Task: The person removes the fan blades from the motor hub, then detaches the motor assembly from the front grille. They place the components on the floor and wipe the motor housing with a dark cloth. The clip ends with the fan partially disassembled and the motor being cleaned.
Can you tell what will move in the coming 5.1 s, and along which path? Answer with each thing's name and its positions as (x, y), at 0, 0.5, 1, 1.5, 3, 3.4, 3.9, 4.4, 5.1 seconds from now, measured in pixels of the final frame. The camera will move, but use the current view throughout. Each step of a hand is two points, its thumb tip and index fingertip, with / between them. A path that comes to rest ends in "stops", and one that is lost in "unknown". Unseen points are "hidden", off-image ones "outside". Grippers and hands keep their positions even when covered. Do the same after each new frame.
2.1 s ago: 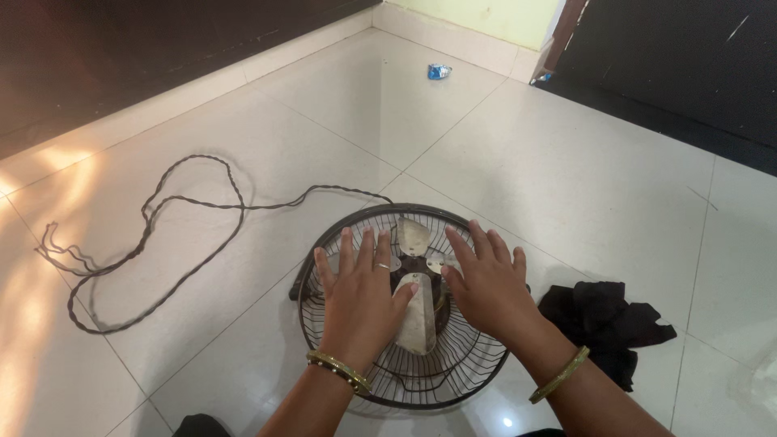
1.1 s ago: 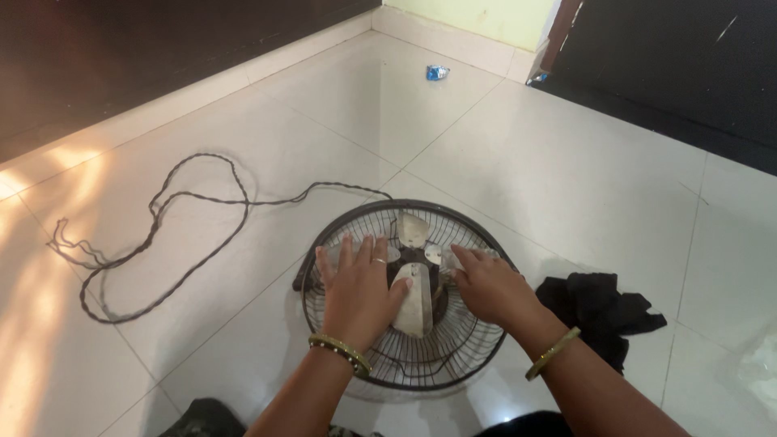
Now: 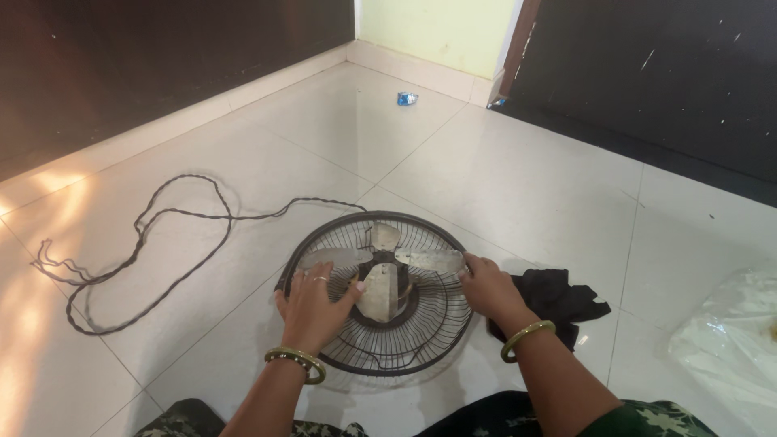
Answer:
left hand: (362, 288)/(328, 266) (378, 297)/(356, 270) (386, 291)/(359, 265) (301, 290)/(282, 295) (278, 304)/(265, 279) (279, 306)/(269, 281) (283, 317)/(265, 291) (310, 271)/(283, 264) (360, 280)/(367, 294)
right hand: (461, 272)/(468, 254) (460, 280)/(469, 262) (462, 282)/(482, 266) (460, 279)/(472, 266) (460, 269)/(465, 266) (459, 277)/(454, 276) (467, 286)/(464, 273) (462, 268)/(458, 253) (414, 293)/(412, 297)

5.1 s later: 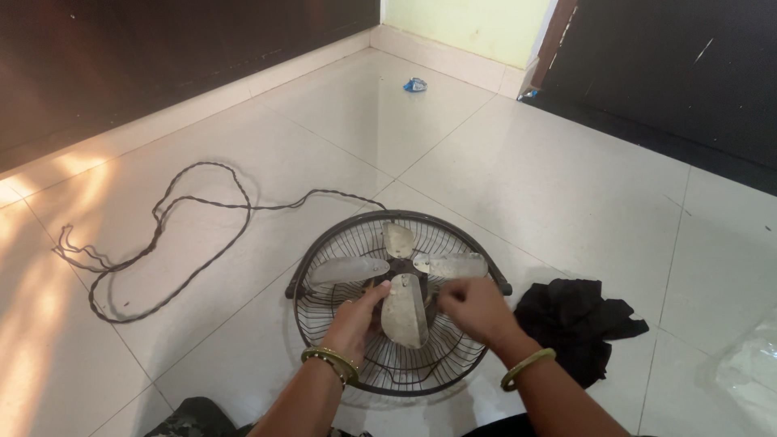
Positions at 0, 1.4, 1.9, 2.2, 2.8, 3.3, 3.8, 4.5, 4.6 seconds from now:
left hand: (388, 285)/(394, 298) (388, 310)/(386, 295) (376, 314)/(376, 305) (382, 319)/(383, 318) (393, 318)/(384, 320) (388, 317)/(378, 318) (395, 317)/(374, 298) stops
right hand: (445, 303)/(442, 305) (415, 312)/(421, 295) (405, 329)/(422, 327) (407, 319)/(425, 326) (400, 318)/(411, 321) (405, 318)/(413, 327) (398, 335)/(414, 330) (393, 328)/(413, 330) (399, 317)/(414, 331)

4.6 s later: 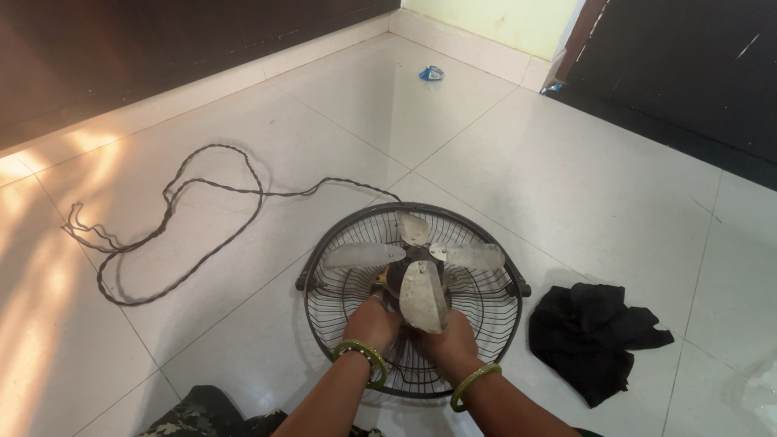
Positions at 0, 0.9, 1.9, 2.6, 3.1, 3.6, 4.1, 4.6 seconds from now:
left hand: (406, 313)/(388, 299) (402, 313)/(395, 319) (412, 321)/(404, 324) (408, 318)/(402, 325) (414, 322)/(383, 285) (413, 319)/(389, 284) (406, 311)/(384, 280) (383, 291)/(395, 286)
right hand: (412, 314)/(426, 329) (409, 326)/(424, 331) (418, 308)/(418, 325) (415, 311)/(413, 322) (437, 294)/(449, 278) (456, 309)/(449, 307) (455, 299)/(440, 303) (449, 303)/(438, 304)

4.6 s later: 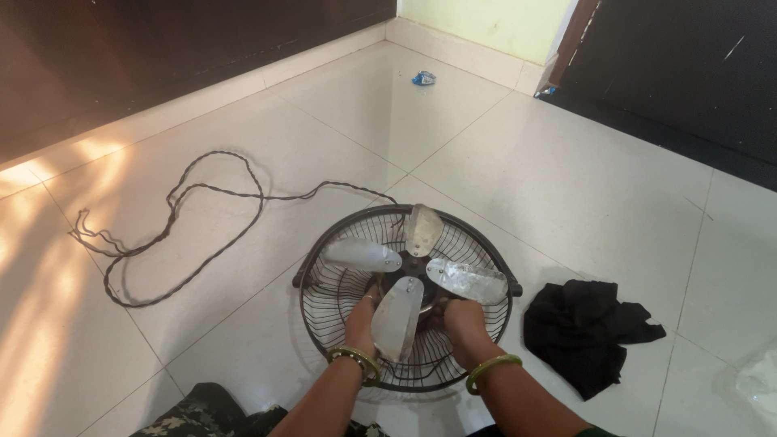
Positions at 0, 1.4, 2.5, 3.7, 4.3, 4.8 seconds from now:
left hand: (379, 292)/(390, 287) (394, 294)/(381, 300) (386, 293)/(377, 298) (352, 300)/(359, 295) (351, 299)/(351, 291) (351, 295)/(351, 287)
right hand: (443, 303)/(432, 304) (454, 292)/(459, 300) (469, 284)/(474, 284) (476, 307)/(469, 302) (475, 305)/(469, 295) (477, 304)/(471, 294)

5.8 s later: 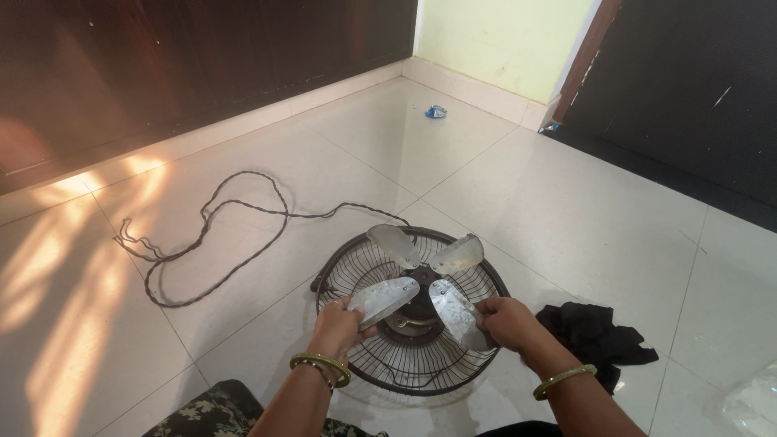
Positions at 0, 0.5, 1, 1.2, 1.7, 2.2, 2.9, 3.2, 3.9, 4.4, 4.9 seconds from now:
silver four-blade fan propeller: (425, 276) (427, 273) (429, 263) (426, 257) (424, 252) (442, 246) (468, 244) (489, 244) (523, 232) (527, 241) (529, 245)
left hand: (360, 307)/(359, 301) (362, 304)/(361, 298) (366, 293)/(367, 288) (364, 292)/(365, 285) (363, 286)/(364, 282) (378, 287)/(385, 282) (402, 287)/(403, 289) (428, 277)/(427, 275) (462, 266)/(463, 264) (464, 267)/(467, 263) (467, 264)/(471, 265)
right hand: (478, 320)/(473, 315) (481, 318)/(475, 311) (483, 308)/(479, 300) (484, 303)/(479, 299) (491, 301)/(484, 298) (504, 297)/(495, 293) (534, 298)/(523, 290) (558, 285)/(544, 280) (587, 287)/(584, 267) (579, 301)/(580, 281) (577, 301)/(580, 282)

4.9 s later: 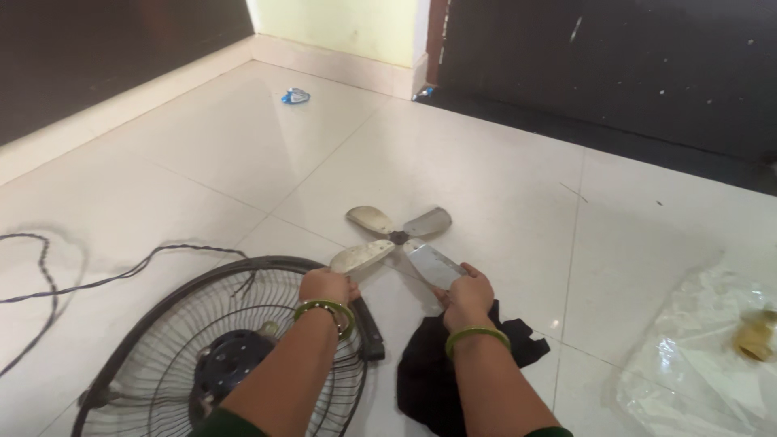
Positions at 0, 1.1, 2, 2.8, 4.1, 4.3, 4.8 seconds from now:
black round fan motor: (236, 368) (236, 368) (236, 368) (231, 373) (232, 366) (227, 362) (220, 361)
left hand: (340, 272)/(347, 270) (372, 284)/(363, 275) (247, 338)/(249, 318) (205, 355)/(203, 334) (225, 372)/(216, 346) (222, 367)/(232, 337) (215, 360)/(228, 333)
right hand: (459, 288)/(461, 263) (447, 294)/(446, 291) (349, 327)/(346, 305) (309, 338)/(308, 317) (290, 342)/(300, 336) (289, 338)/(297, 332) (283, 333)/(288, 339)

